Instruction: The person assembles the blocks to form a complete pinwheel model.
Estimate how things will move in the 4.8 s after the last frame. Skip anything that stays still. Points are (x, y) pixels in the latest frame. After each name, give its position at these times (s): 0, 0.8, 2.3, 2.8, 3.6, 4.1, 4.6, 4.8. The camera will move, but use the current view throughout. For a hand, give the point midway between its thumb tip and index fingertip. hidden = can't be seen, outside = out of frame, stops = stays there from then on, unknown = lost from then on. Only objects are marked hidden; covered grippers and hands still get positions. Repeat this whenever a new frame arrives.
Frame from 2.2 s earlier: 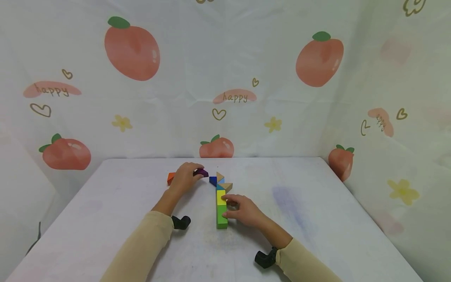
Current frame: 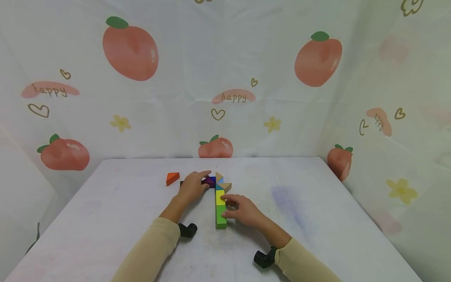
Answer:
dark brown triangular block: (182, 183) (182, 183) (182, 183) (182, 183) (184, 184) (190, 183) (198, 183) (205, 187)
left hand: (208, 180) (209, 180) (190, 174) (184, 180) (180, 185) (186, 184) (197, 185) (202, 189)

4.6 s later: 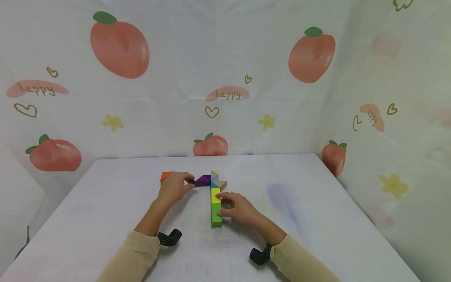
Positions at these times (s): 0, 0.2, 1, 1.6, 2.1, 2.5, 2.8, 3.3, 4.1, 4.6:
dark brown triangular block: (192, 183) (199, 186) (202, 192) (205, 188) stops
left hand: (191, 184) (197, 187) (200, 193) (201, 190) (202, 188) (203, 188) (203, 188) (203, 187) (183, 176) (173, 175)

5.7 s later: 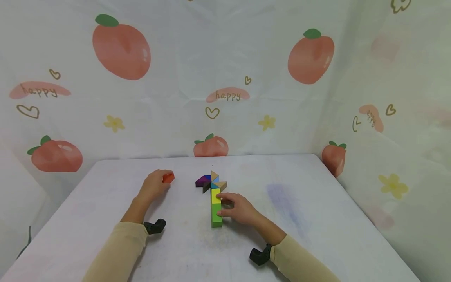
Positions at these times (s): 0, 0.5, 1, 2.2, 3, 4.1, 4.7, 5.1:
orange triangular block: (168, 178) (171, 179) (179, 179) (190, 198) (201, 199) (204, 198) (208, 194) (208, 193)
left hand: (167, 180) (170, 179) (179, 181) (191, 201) (203, 202) (203, 206) (206, 203) (207, 203)

